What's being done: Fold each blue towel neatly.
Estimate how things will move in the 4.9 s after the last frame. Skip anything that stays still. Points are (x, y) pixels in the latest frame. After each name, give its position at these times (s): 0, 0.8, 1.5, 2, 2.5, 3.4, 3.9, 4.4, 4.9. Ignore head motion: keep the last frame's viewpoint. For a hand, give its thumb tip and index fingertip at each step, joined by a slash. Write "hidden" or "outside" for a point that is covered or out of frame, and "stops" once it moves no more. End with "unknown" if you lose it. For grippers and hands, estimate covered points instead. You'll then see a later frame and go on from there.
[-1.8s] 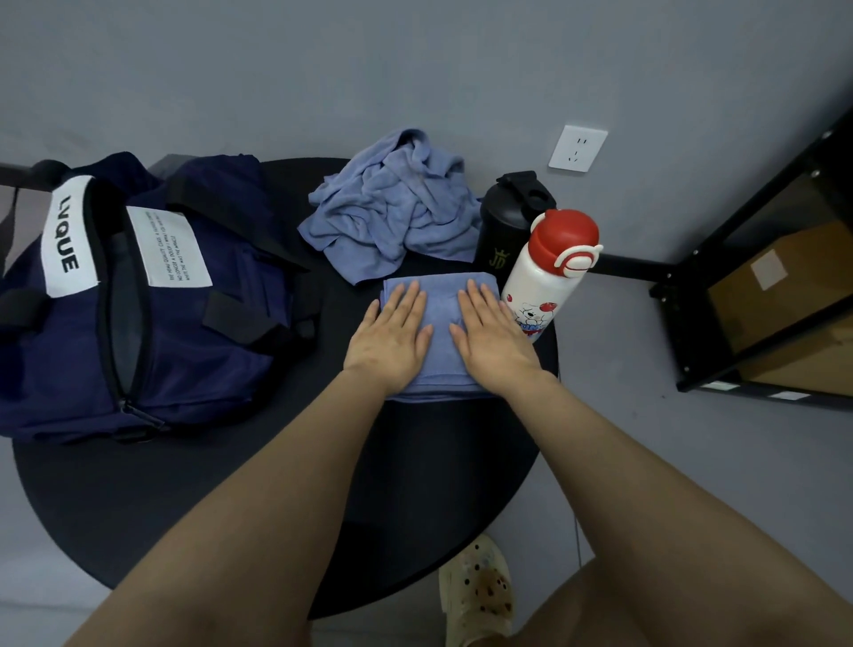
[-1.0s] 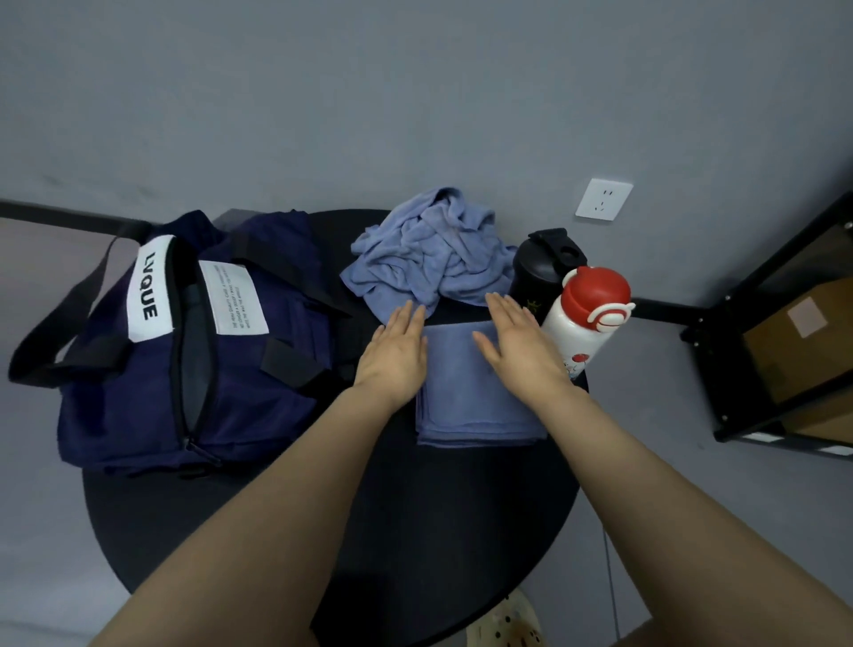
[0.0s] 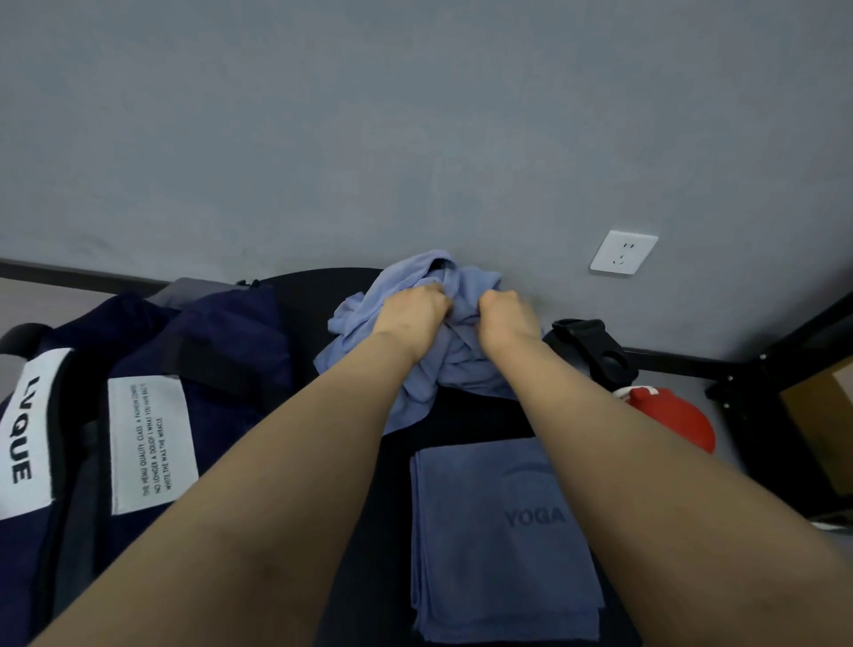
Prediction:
blue towel: (440, 327) (417, 304) (186, 266) hidden hidden hidden hidden hidden outside
left hand: (432, 307)/(441, 303) (369, 201)/(355, 164) unknown
right hand: (496, 315)/(494, 303) (419, 155)/(407, 152) unknown

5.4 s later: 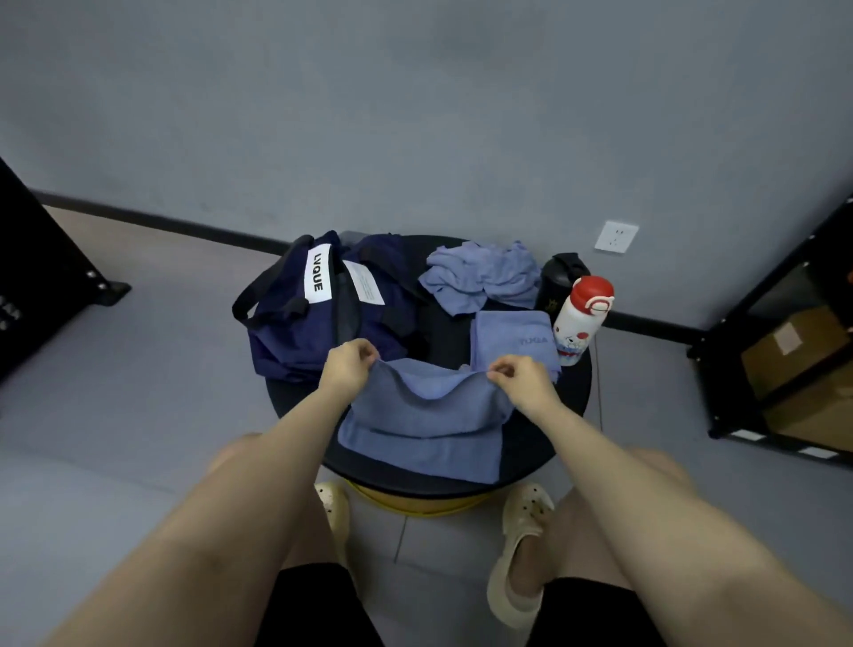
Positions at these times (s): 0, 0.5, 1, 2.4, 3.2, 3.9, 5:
blue towel: (426, 416) (428, 420) (428, 421) (425, 415) (428, 341) (430, 302) (436, 305)
left hand: (363, 356)/(374, 361) (376, 403)/(373, 417) (369, 384)/(364, 386) (350, 345)/(358, 344) (331, 286)/(328, 287) (294, 215)/(295, 201) (303, 206)/(303, 211)
right hand: (491, 376)/(490, 378) (473, 418)/(485, 436) (492, 400)/(490, 408) (506, 383)/(500, 370) (525, 282)/(528, 265) (577, 208)/(574, 203) (585, 220)/(586, 220)

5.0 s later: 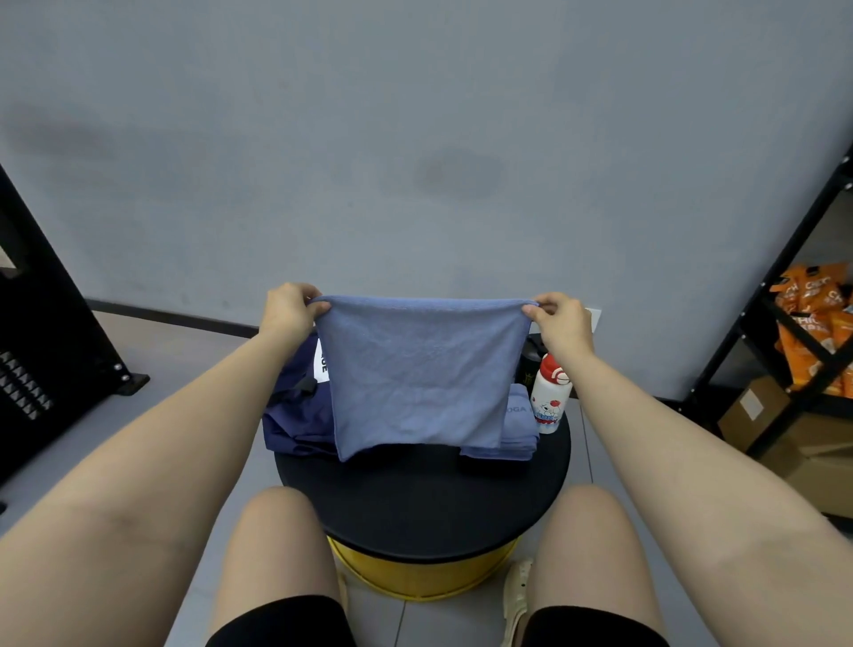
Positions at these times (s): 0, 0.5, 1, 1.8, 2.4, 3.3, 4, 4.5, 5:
blue towel: (421, 372) (423, 395) (427, 447) (421, 440) (430, 444) (427, 445) (430, 499) (427, 487) (424, 485)
left hand: (321, 302)/(321, 305) (328, 323)/(326, 324) (339, 381)/(340, 382) (343, 394)/(348, 394) (335, 389)/(335, 393) (312, 380)/(314, 379) (319, 416)/(328, 420) (329, 421)/(340, 422) (344, 412)/(350, 415)
right hand: (528, 306)/(530, 305) (538, 324)/(535, 327) (530, 380)/(526, 384) (516, 394)/(508, 396) (539, 385)/(530, 390) (536, 383)/(534, 379) (538, 419)/(539, 417) (514, 420)/(518, 421) (502, 419)/(506, 419)

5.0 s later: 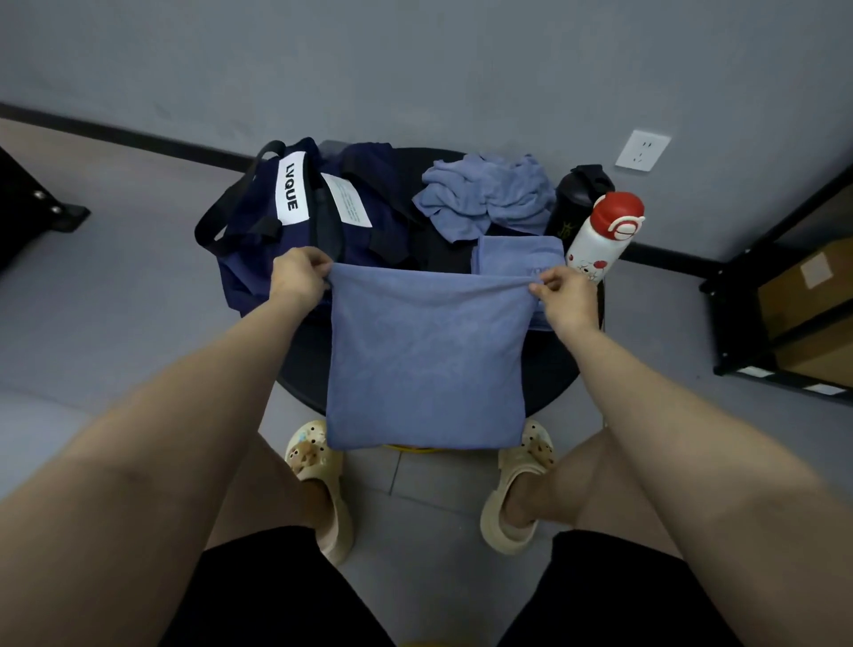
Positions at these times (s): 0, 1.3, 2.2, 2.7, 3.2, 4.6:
blue towel: (426, 360) (426, 399) (429, 392) (449, 379) (423, 376) (405, 375)
left hand: (318, 266)/(327, 270) (324, 421)/(331, 420) (427, 417)/(424, 383) (458, 398)/(453, 370) (453, 362)/(454, 364) (360, 372)/(361, 371)
right hand: (535, 283)/(539, 283) (514, 438)/(517, 428) (517, 395)/(521, 401) (533, 371)/(535, 367) (464, 386)/(461, 367) (426, 395)/(427, 364)

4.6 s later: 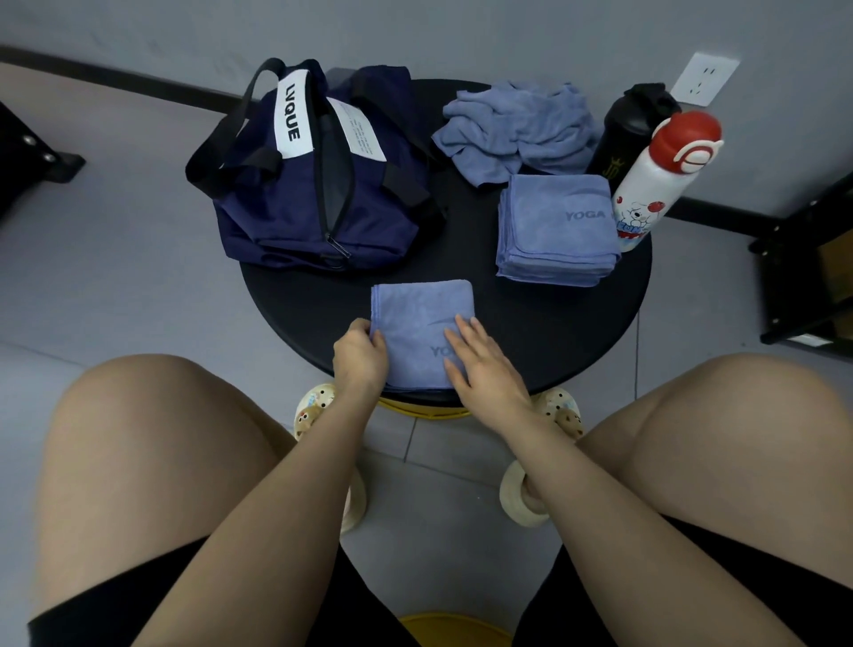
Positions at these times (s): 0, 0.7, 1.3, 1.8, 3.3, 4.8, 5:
blue towel: (424, 334) (426, 335) (426, 335) (429, 341) (572, 206) (559, 211) (557, 212)
left hand: (373, 329)/(374, 329) (412, 334)/(399, 298) (392, 326)/(370, 293) (391, 340)/(387, 342) (533, 195)/(515, 191) (546, 213)/(538, 181) (523, 207)/(527, 179)
right hand: (448, 356)/(449, 322) (441, 347)/(452, 307) (458, 327)/(475, 298) (468, 332)/(470, 324) (614, 202)/(620, 197) (569, 212)/(583, 181) (563, 190)/(573, 162)

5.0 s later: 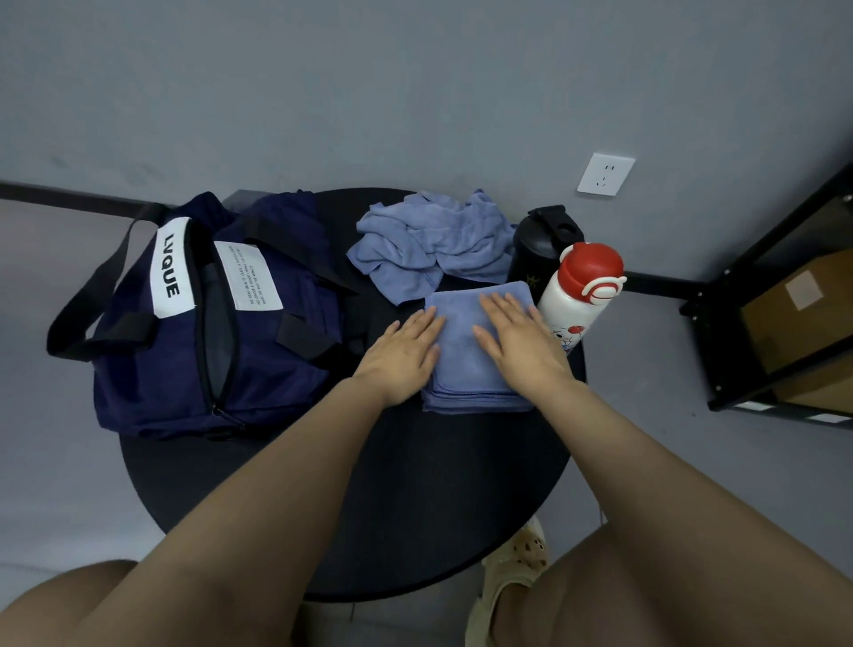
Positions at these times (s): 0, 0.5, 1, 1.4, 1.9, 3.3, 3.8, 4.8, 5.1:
blue towel: (426, 243) (426, 243) (408, 249) (409, 251) (392, 238) (156, 93) (152, 184) (181, 268) (174, 291)
left hand: (438, 343)/(441, 309) (375, 277)/(376, 242) (368, 236)/(371, 209) (374, 233)/(376, 225) (357, 173)/(363, 171) outside unknown
right hand: (476, 325)/(485, 290) (428, 266)/(436, 235) (403, 231)/(410, 221) (401, 237)/(406, 238) (406, 181)/(401, 185) outside outside unknown

